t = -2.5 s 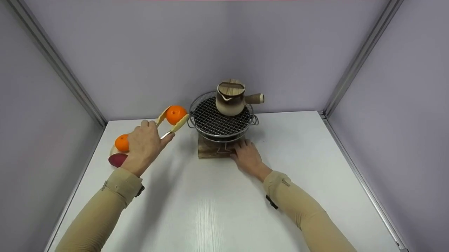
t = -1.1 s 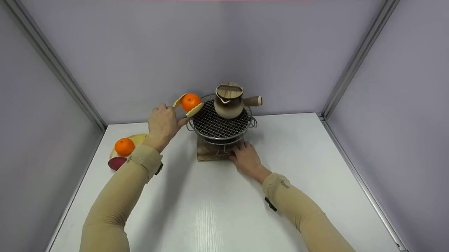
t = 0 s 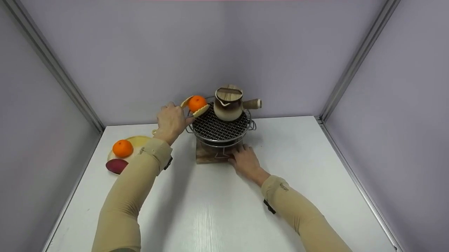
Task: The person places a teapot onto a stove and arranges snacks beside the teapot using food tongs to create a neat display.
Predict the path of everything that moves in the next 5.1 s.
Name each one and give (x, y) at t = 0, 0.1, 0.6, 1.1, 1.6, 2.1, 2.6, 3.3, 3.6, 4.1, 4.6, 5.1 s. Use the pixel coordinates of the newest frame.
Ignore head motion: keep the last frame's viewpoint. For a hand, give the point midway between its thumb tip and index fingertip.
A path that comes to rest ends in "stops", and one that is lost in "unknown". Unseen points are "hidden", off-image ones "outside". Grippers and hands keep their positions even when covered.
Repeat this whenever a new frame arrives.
yellow-tipped food tongs: (184, 115) (185, 115) (188, 114) (189, 114) (187, 113) (183, 112) (183, 113) (178, 113) (173, 116) (165, 118) (162, 122) (158, 124)
left hand: (185, 118) (185, 118) (188, 116) (188, 116) (187, 116) (184, 116) (184, 116) (179, 117) (174, 119) (165, 123) (163, 127) (158, 128)

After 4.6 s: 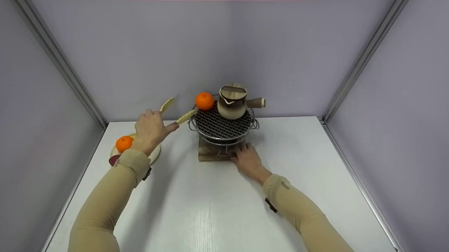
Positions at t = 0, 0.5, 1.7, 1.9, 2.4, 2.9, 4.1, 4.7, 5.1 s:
yellow-tipped food tongs: (166, 119) (162, 121) (149, 124) (147, 124) (138, 129) (131, 134) (120, 145) (116, 148) (117, 148)
left hand: (167, 124) (162, 125) (149, 128) (146, 128) (137, 132) (130, 138) (119, 148) (114, 153) (114, 153)

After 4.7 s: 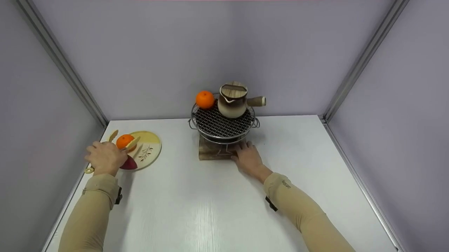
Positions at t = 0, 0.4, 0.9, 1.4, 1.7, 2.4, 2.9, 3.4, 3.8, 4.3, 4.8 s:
yellow-tipped food tongs: (116, 147) (117, 147) (117, 147) (118, 147) (118, 147) (120, 147) (122, 147) (124, 147) (129, 144) (133, 142) (134, 138)
orange tangerine: (126, 142) (126, 142) (126, 142) (125, 142) (126, 142) (129, 142) (130, 141) (133, 140) (140, 135) (144, 133) (147, 129)
left hand: (114, 151) (115, 152) (114, 153) (115, 153) (116, 153) (119, 154) (119, 154) (122, 153) (127, 150) (132, 147) (133, 144)

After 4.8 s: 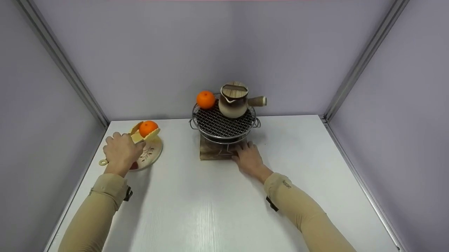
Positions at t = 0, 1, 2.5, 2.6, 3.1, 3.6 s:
yellow-tipped food tongs: (135, 139) (146, 133) (162, 123) (164, 122) (172, 121) (180, 120)
orange tangerine: (149, 129) (163, 123) (181, 112) (183, 111) (192, 110) (200, 112)
left hand: (135, 144) (146, 137) (162, 125) (163, 124) (172, 123) (181, 124)

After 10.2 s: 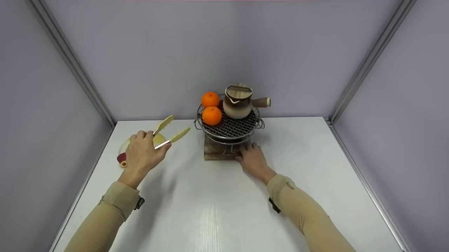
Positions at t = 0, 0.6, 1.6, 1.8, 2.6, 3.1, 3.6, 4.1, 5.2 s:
yellow-tipped food tongs: (159, 139) (154, 142) (143, 150) (140, 152) (129, 156) (120, 161) (114, 167) (107, 172) (110, 174)
left hand: (159, 139) (155, 143) (145, 149) (143, 150) (130, 157) (123, 162) (116, 167) (107, 175) (110, 178)

